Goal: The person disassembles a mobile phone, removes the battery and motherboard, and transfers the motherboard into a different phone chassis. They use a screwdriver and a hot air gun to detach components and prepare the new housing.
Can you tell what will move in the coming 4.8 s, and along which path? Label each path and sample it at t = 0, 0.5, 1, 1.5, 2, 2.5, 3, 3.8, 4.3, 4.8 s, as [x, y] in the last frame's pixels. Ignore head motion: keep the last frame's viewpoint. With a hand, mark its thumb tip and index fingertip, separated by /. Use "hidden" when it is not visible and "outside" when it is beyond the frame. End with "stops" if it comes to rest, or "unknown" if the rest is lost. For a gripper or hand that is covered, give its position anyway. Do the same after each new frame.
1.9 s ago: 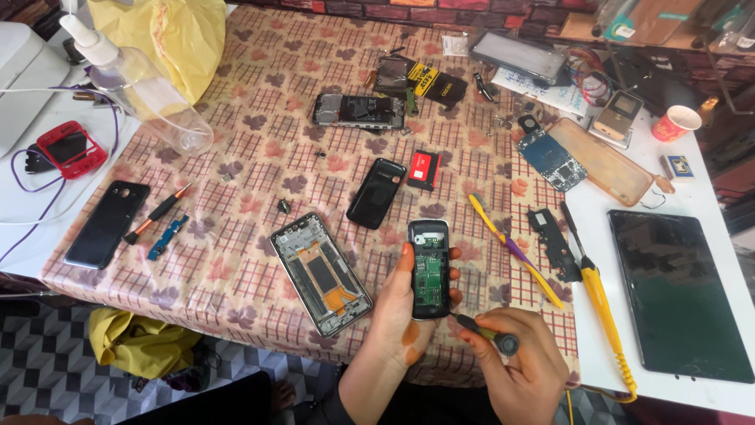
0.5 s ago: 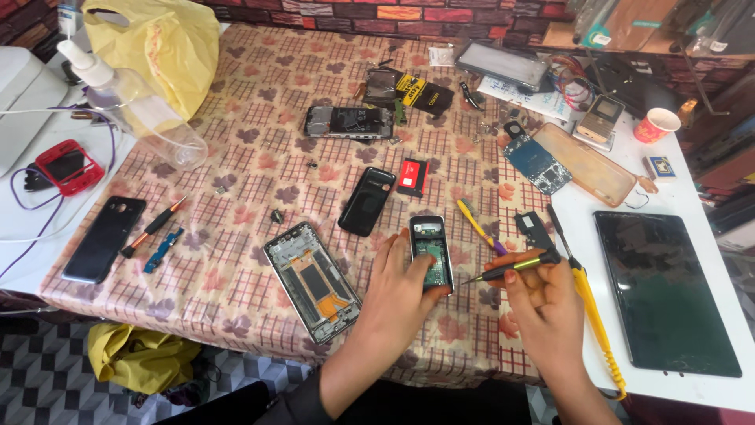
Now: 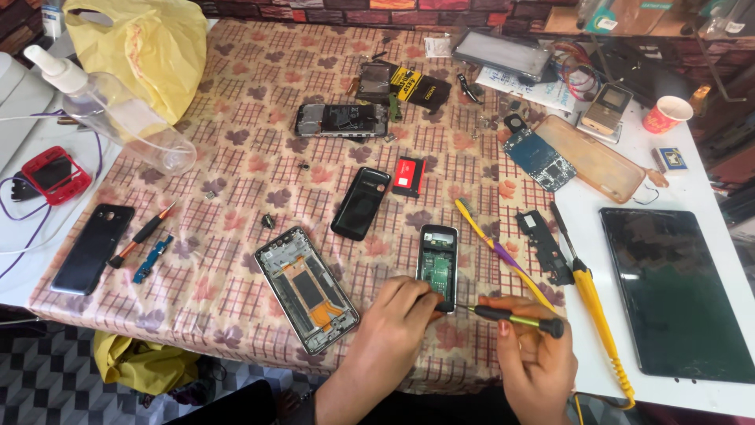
green and black screwdriver: [510, 316] [520, 380] [511, 381] [507, 363] [478, 285] [468, 277] [469, 277] [528, 248] [473, 276] [477, 275]
green phone motherboard: [438, 273] [439, 276] [436, 277] [430, 274] [425, 272] [422, 269] [424, 269] [424, 268] [433, 265] [432, 257]
black phone midframe: [438, 267] [439, 266] [436, 267] [430, 264] [425, 267] [422, 264] [424, 264] [424, 265] [433, 260] [435, 254]
left hand: [438, 320]/[437, 299] [435, 328]/[438, 306] [430, 327]/[440, 308] [428, 331]/[437, 303] [422, 325]/[434, 299] [427, 319]/[432, 298] [428, 317]/[433, 297] [435, 316]/[432, 297] [434, 311]/[426, 289] [432, 301]/[425, 280]
right hand: [505, 324]/[518, 307] [527, 392]/[537, 377] [508, 379]/[529, 378] [495, 362]/[512, 351] [476, 296]/[471, 281] [453, 289]/[457, 274] [465, 289]/[455, 277] [507, 263]/[496, 252] [455, 295]/[449, 287] [459, 297]/[455, 285]

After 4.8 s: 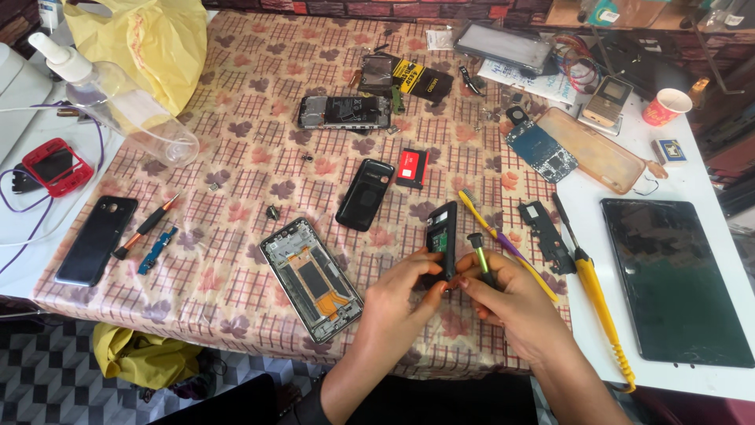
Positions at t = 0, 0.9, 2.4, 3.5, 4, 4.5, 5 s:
green and black screwdriver: [484, 262] [456, 262] [483, 249] [482, 247] [484, 247] [491, 258] [501, 262]
green phone motherboard: [439, 244] [436, 242] [448, 247] [454, 256] stops
black phone midframe: [442, 242] [438, 237] [448, 244] [436, 237] [412, 243] [410, 253] [404, 254]
silver phone front bezel: hidden hidden hidden hidden [426, 232] [442, 236] [444, 232]
left hand: [440, 287]/[432, 267] [417, 271]/[418, 260] [446, 277]/[449, 254] [433, 264]/[438, 243] [435, 278]/[446, 264] [418, 291]/[423, 269] [404, 286]/[399, 272]
right hand: [466, 284]/[461, 272] [431, 278]/[439, 247] [459, 263]/[461, 230] [476, 260]/[463, 235] [469, 262]/[463, 243] [470, 273]/[469, 248] [477, 276]/[487, 246]

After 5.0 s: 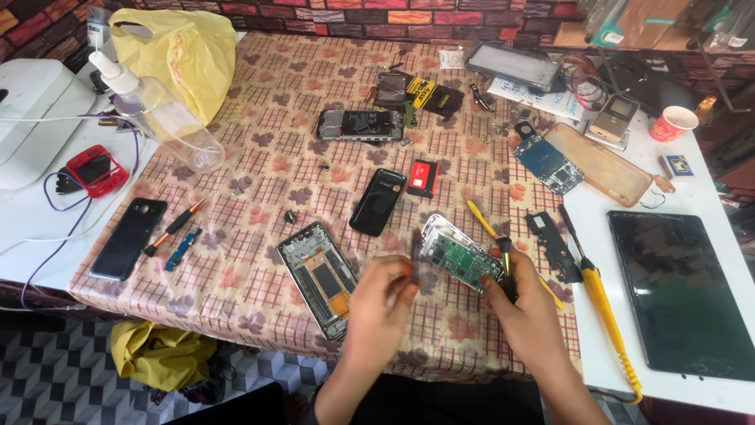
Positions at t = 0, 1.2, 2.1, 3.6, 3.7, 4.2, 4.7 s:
green and black screwdriver: [507, 266] [507, 267] [512, 277] [481, 256] [486, 259] [490, 295] [475, 317]
green phone motherboard: [458, 260] [457, 267] [446, 262] [446, 294] [450, 294] [454, 303] [421, 301]
black phone midframe: [415, 255] [383, 261] [378, 272] stops
silver phone front bezel: [453, 236] [470, 249] [500, 272] [466, 292] stops
left hand: [415, 285]/[410, 271] [348, 258]/[337, 246] [464, 298]/[460, 266] [447, 322]/[425, 271] [448, 326]/[426, 276] [450, 340]/[428, 285] [428, 327]/[398, 274]
right hand: [484, 278]/[495, 251] [496, 275]/[503, 262] [500, 285]/[507, 273] [466, 292]/[462, 263] [477, 291]/[470, 264] [489, 292]/[479, 290] [457, 327]/[454, 303]

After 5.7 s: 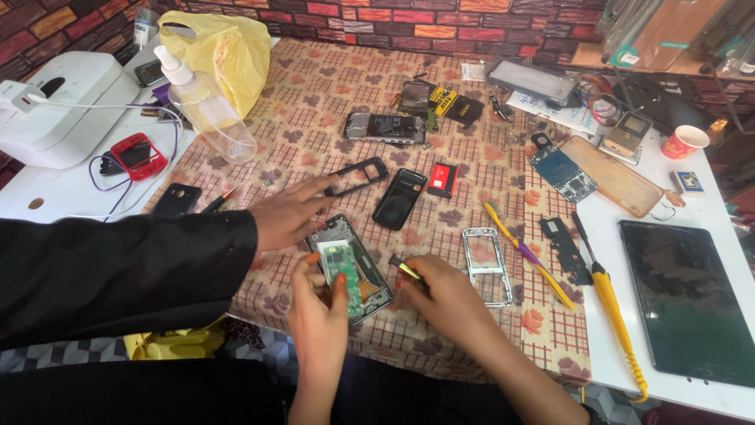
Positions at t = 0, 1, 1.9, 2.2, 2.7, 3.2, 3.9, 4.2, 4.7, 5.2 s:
green and black screwdriver: [409, 272] [379, 281] [474, 270] [531, 273] [536, 290] stops
green phone motherboard: [343, 276] [343, 266] [254, 281] [267, 276] [267, 275] [265, 276] [265, 275] [266, 274] [269, 271] [331, 256]
black phone midframe: [353, 178] [353, 178] [353, 178] [353, 178] [353, 178] [353, 178] [353, 178] [353, 178] [324, 161] [332, 163]
silver phone front bezel: [486, 267] [486, 267] [486, 267] [486, 267] [463, 256] [377, 212] [346, 202] [346, 202] [293, 208] [296, 219]
smartphone chassis with orange flex cable: [352, 269] [344, 262] [270, 264] [281, 261] [281, 258] [278, 257] [277, 258] [279, 256] [281, 254] [345, 246]
small black phone back cover: [399, 198] [399, 198] [399, 198] [399, 198] [399, 198] [377, 181] [350, 174] [350, 174] [317, 181] [316, 182]
red phone battery: [441, 178] [441, 178] [441, 178] [441, 178] [441, 178] [441, 178] [439, 170] [398, 173] [351, 183] [344, 189]
gray phone keypad: [455, 283] [455, 283] [455, 283] [455, 283] [437, 284] [392, 259] [331, 227] stops
left hand: [342, 283]/[322, 263] [340, 272]/[323, 263] [247, 282]/[234, 282] [257, 278]/[244, 279] [259, 277]/[248, 277] [256, 278]/[245, 278] [254, 278]/[243, 277] [257, 277]/[246, 277] [260, 273]/[249, 273] [321, 257]/[309, 253]
right hand: [401, 286]/[406, 272] [376, 290]/[386, 280] [468, 285]/[463, 274] [532, 283]/[538, 270] [426, 295]/[456, 254] [323, 249]/[367, 207] [395, 182]/[436, 154] [380, 198]/[403, 161] [325, 203]/[347, 174] [440, 252]/[439, 235]

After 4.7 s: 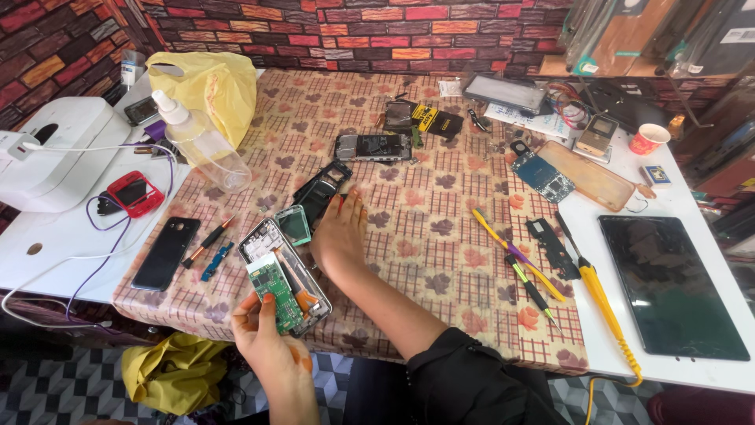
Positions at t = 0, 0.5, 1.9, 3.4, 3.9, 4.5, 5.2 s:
green phone motherboard: [275, 294] [335, 274] [471, 280] [468, 273] [466, 272] [462, 270] [466, 276]
silver phone front bezel: [294, 230] [309, 239] stops
smartphone chassis with orange flex cable: [285, 276] [348, 263] [469, 279] stops
left hand: [266, 297]/[255, 298] [325, 276]/[314, 273] [467, 279]/[460, 268] [462, 269]/[457, 249] [449, 271]/[445, 253] [447, 289]/[447, 269] [474, 325]/[452, 278]
right hand: [323, 223]/[343, 195] [439, 262]/[436, 246] [486, 300]/[489, 283] [485, 303]/[484, 292] [474, 299]/[474, 272] [468, 295]/[469, 269] [535, 308]/[544, 290]

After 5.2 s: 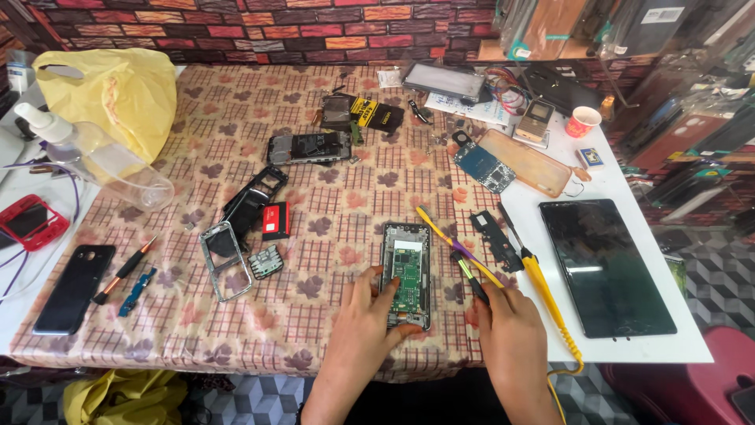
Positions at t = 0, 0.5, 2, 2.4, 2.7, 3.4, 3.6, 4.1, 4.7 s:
green and black screwdriver: [472, 280] [498, 291] [481, 206] [458, 224] [460, 220] hidden hidden hidden hidden
green phone motherboard: [407, 277] [408, 275] [403, 271] [405, 268] [396, 267] [393, 272] [397, 272] stops
smartphone chassis with orange flex cable: [406, 276] [407, 273] [402, 269] [404, 266] [397, 264] [387, 273] [393, 274] stops
left hand: [418, 328]/[393, 281] [428, 326]/[396, 280] [405, 327]/[392, 302] [399, 330]/[393, 312] [404, 331]/[399, 314] [380, 320]/[375, 302] stops
right hand: [478, 303]/[485, 283] [498, 303]/[512, 260] [467, 212]/[510, 176] [452, 225]/[474, 183] [453, 226]/[479, 181] [415, 305]/[408, 238] [423, 302]/[413, 240] [473, 299]/[462, 251] [504, 261]/[509, 253]

